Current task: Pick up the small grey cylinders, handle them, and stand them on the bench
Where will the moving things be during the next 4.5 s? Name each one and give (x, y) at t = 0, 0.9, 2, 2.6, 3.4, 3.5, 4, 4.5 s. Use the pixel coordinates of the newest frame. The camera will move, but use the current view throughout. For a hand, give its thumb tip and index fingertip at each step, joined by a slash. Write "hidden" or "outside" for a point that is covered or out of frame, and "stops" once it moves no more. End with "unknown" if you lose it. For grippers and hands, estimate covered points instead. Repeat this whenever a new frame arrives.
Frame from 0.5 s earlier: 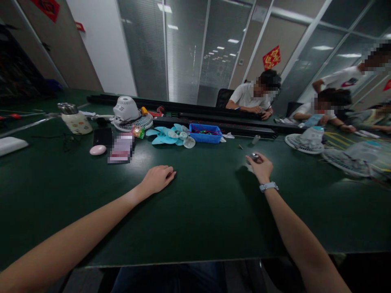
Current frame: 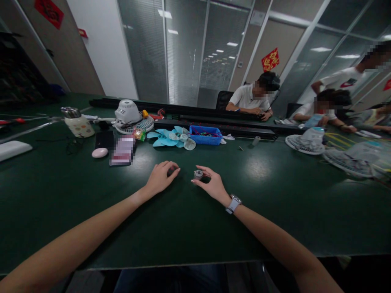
small grey metal cylinder: (198, 175) (200, 173) (255, 166) (255, 166) (255, 166) (255, 166) (260, 164) (241, 160)
left hand: (249, 166)/(248, 164) (250, 171)/(250, 169) (235, 163)/(241, 167) stops
right hand: (263, 178)/(265, 161) (263, 178)/(265, 167) (304, 153)/(315, 140) (258, 179)/(251, 177) (335, 151)/(333, 147) (335, 151)/(333, 147) (330, 152)/(333, 149) (304, 153)/(310, 148)

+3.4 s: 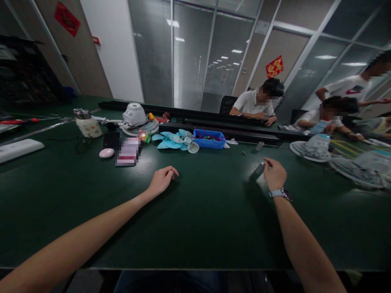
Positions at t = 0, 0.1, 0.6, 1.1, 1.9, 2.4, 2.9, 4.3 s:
small grey metal cylinder: (258, 170) (258, 170) (265, 168) (246, 163) (199, 179) (196, 180) (225, 165) (258, 171)
tiny dark screw: hidden hidden hidden hidden hidden (191, 171) (185, 178) hidden
left hand: (241, 167)/(246, 171) (241, 167)/(246, 171) (241, 168)/(247, 171) (242, 168)/(248, 171) (268, 173)/(272, 167) (260, 167)/(261, 165) (251, 169)/(251, 165) (242, 168)/(247, 166)
right hand: (340, 158)/(337, 153) (340, 157)/(338, 153) (334, 158)/(338, 155) (309, 158)/(314, 153) (265, 180)/(264, 170) (263, 182)/(263, 170) (291, 164)/(294, 157) (280, 168)/(274, 164)

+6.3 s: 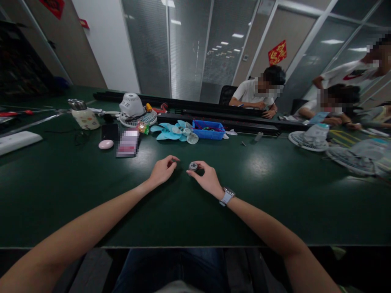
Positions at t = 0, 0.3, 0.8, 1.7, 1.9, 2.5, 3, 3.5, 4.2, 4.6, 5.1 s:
small grey metal cylinder: (193, 167) (191, 171) (192, 169) (193, 171) (199, 165) (267, 157) (263, 159) stops
left hand: (244, 158)/(248, 156) (242, 158)/(247, 156) (258, 161)/(260, 154) (253, 161)/(253, 161) (254, 164)/(255, 163) (246, 155)/(247, 152) (239, 155)/(245, 153) (242, 157)/(246, 161) stops
right hand: (258, 166)/(260, 159) (269, 161)/(269, 150) (260, 174)/(259, 160) (260, 176)/(262, 164) (266, 168)/(268, 159) (333, 154)/(343, 154) (262, 170)/(257, 156) (255, 175)/(247, 165) (344, 143)/(343, 139) (346, 147)/(345, 144) (346, 147)/(346, 146)

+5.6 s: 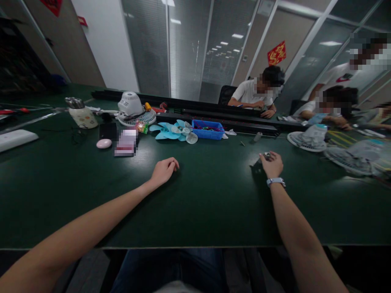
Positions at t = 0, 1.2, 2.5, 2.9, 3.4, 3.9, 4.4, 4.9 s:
small grey metal cylinder: (265, 157) (192, 171) (267, 156) (265, 161) stops
tiny dark screw: hidden (192, 163) (182, 168) hidden hidden hidden hidden hidden
left hand: (242, 158)/(247, 163) (261, 158)/(261, 156) (242, 157)/(247, 161) stops
right hand: (334, 149)/(344, 146) (258, 174)/(260, 162) (334, 147)/(356, 143) (251, 185)/(248, 165) (251, 178)/(247, 165) (295, 150)/(293, 144) (348, 149)/(347, 147) (345, 148)/(345, 147)

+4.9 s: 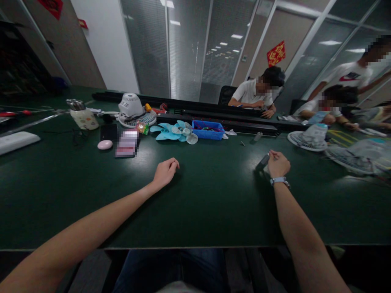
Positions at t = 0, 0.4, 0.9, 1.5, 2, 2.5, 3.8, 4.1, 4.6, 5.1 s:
small grey metal cylinder: (264, 161) (269, 158) (252, 152) (198, 171) (198, 171) (200, 169) (266, 159) stops
left hand: (244, 158)/(247, 164) (245, 158)/(248, 164) (245, 158)/(248, 164) (265, 163)/(266, 158) (263, 160)/(265, 159) (258, 164)/(259, 161) (247, 160)/(250, 166) stops
right hand: (345, 148)/(345, 146) (339, 150)/(347, 146) (319, 148)/(324, 142) (264, 174)/(264, 161) (264, 176)/(265, 163) (266, 174)/(267, 161) (258, 181)/(251, 170) (263, 173)/(256, 170) (346, 143)/(345, 138) (346, 148)/(346, 145)

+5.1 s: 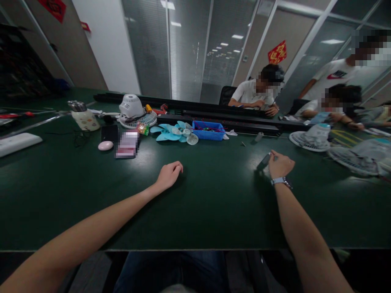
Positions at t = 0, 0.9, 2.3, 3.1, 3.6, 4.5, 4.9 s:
small grey metal cylinder: (265, 161) (269, 162) (190, 180) (234, 152) (263, 160) (259, 163) (259, 163)
tiny dark screw: hidden hidden hidden (186, 176) (186, 176) (190, 176) (265, 149)
left hand: (248, 162)/(250, 169) (249, 162)/(251, 169) (263, 166)/(264, 165) (249, 157)/(254, 155) (245, 160)/(245, 168) (243, 161)/(242, 170) (243, 162)/(242, 170)
right hand: (347, 149)/(347, 145) (341, 150)/(346, 145) (259, 181)/(260, 166) (302, 147)/(308, 141) (332, 151)/(347, 147) (264, 172)/(258, 169) (342, 144)/(341, 140)

